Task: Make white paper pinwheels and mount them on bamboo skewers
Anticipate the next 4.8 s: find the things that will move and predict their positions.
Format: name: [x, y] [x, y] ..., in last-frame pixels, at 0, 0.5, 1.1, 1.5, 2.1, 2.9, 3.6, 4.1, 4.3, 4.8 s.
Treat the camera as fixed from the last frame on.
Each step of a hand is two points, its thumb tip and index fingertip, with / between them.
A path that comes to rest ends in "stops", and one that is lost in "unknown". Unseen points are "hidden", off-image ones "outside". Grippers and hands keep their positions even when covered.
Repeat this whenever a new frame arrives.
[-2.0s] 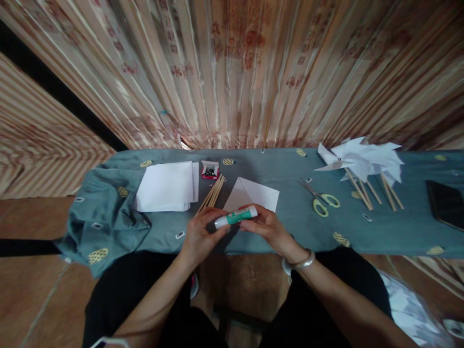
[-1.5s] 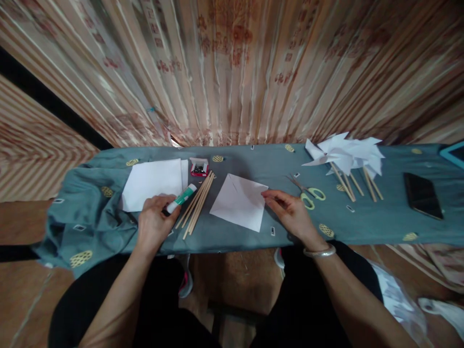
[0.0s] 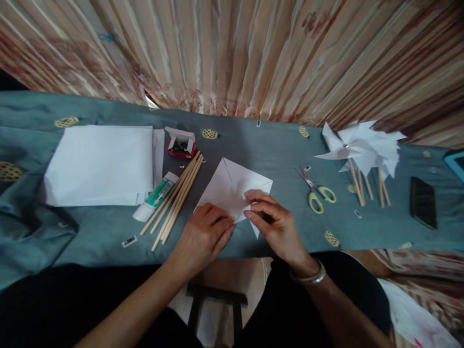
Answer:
white paper square for a pinwheel: [234, 195] [229, 192] [228, 191] [228, 190] [228, 191] [230, 198] [237, 203] [237, 202] [237, 203] [241, 205]
left hand: [234, 227]/[234, 226] [231, 227]/[240, 220] [233, 228]/[239, 222] [233, 228]/[238, 224] [233, 228]/[237, 224] [231, 228]/[237, 222] [227, 224]/[233, 214] [235, 234]/[239, 229] [232, 235]/[235, 231] [236, 243]/[243, 234]
right hand: [247, 214]/[246, 213] [240, 209]/[241, 211] [238, 209]/[241, 208] [238, 209]/[241, 209] [239, 212]/[234, 201] [262, 184]/[258, 170] [276, 211]/[271, 199] [272, 215]/[259, 209] [270, 225]/[258, 217] [255, 221]/[254, 223]

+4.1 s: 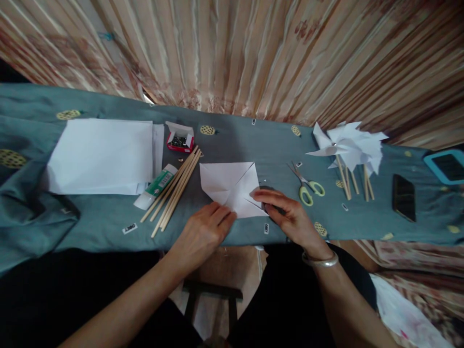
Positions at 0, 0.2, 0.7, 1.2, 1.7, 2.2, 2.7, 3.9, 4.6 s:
left hand: [231, 222]/[235, 218] [228, 223]/[231, 220] [231, 230]/[238, 222] [236, 231]/[243, 222] [237, 230]/[241, 222] [237, 230]/[241, 223] [237, 230]/[240, 224] [236, 230]/[238, 223] [207, 204]/[220, 200]
right hand: [265, 206]/[253, 200] [263, 214]/[252, 206] [249, 210]/[248, 212] [246, 208]/[243, 211] [245, 208]/[245, 211] [245, 208]/[244, 210] [246, 211]/[235, 203] [258, 196]/[244, 190] [262, 197]/[258, 192]

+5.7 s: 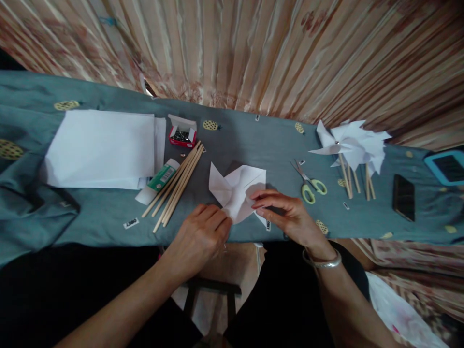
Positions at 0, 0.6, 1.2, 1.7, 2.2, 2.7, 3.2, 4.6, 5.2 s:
left hand: [230, 226]/[232, 226] [239, 231]/[245, 222] [238, 227]/[242, 221] [238, 226]/[241, 221] [239, 225]/[240, 224] [238, 226]/[240, 226] [238, 225]/[240, 225] [210, 204]/[221, 201] [237, 226]/[240, 219]
right hand: [257, 211]/[252, 209] [246, 206]/[243, 198] [241, 203]/[239, 198] [240, 201]/[239, 197] [240, 203]/[235, 198] [241, 204]/[231, 197] [239, 206]/[227, 197] [270, 194]/[267, 186] [268, 212]/[255, 204]

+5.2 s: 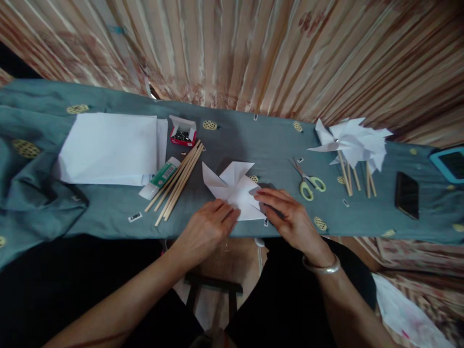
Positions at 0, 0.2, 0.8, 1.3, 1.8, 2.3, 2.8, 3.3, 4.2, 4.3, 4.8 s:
right hand: [265, 207]/[252, 199] [262, 210]/[247, 204] [249, 211]/[243, 205] [247, 209]/[243, 206] [245, 210]/[240, 208] [244, 211]/[236, 204] [243, 211]/[237, 202] [248, 210]/[234, 196] [249, 211]/[238, 202] [248, 211]/[239, 205] [247, 211]/[235, 199]

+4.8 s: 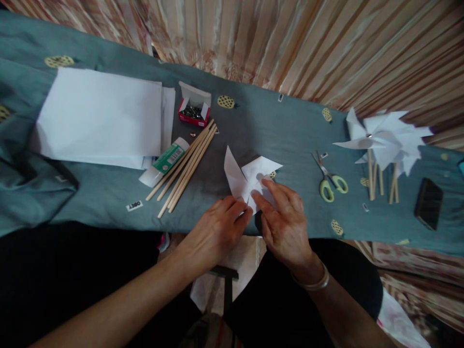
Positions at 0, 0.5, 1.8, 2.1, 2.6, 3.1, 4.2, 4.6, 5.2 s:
left hand: [248, 219]/[250, 216] [249, 219]/[249, 218] [220, 203]/[233, 196] [241, 226]/[256, 221] [237, 221]/[251, 217] [222, 207]/[235, 198] [203, 196]/[216, 189] [213, 203]/[224, 194] [208, 196]/[218, 190]
right hand: [263, 209]/[250, 194] [259, 207]/[248, 190] [257, 202]/[244, 193] [256, 197]/[248, 190] [254, 197]/[246, 187] [257, 202]/[242, 188] [259, 202]/[244, 187] [272, 184]/[256, 178] [279, 190]/[273, 179]

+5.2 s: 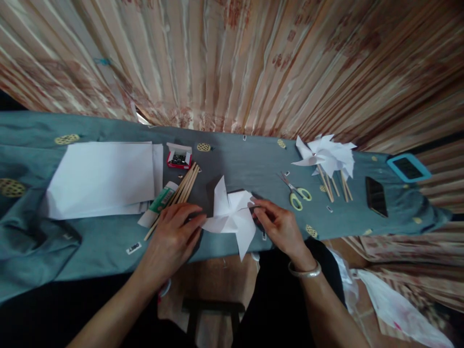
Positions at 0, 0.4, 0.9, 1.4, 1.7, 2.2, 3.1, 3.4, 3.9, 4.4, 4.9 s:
left hand: [201, 227]/[208, 219] [220, 244]/[230, 229] [219, 235]/[224, 222] [214, 225]/[216, 204] [217, 222]/[218, 197] [213, 213]/[205, 187] [241, 225]/[234, 210] [234, 217]/[224, 204] [236, 217]/[225, 197] [235, 215]/[221, 194] [234, 214]/[216, 190]
right hand: [257, 210]/[252, 201] [260, 211]/[253, 206] [265, 209]/[258, 202] [244, 203]/[245, 179] [246, 213]/[246, 184] [257, 210]/[255, 186] [262, 212]/[257, 187] [252, 220]/[249, 193] [244, 223]/[246, 197] [259, 215]/[254, 191] [271, 212]/[260, 192]

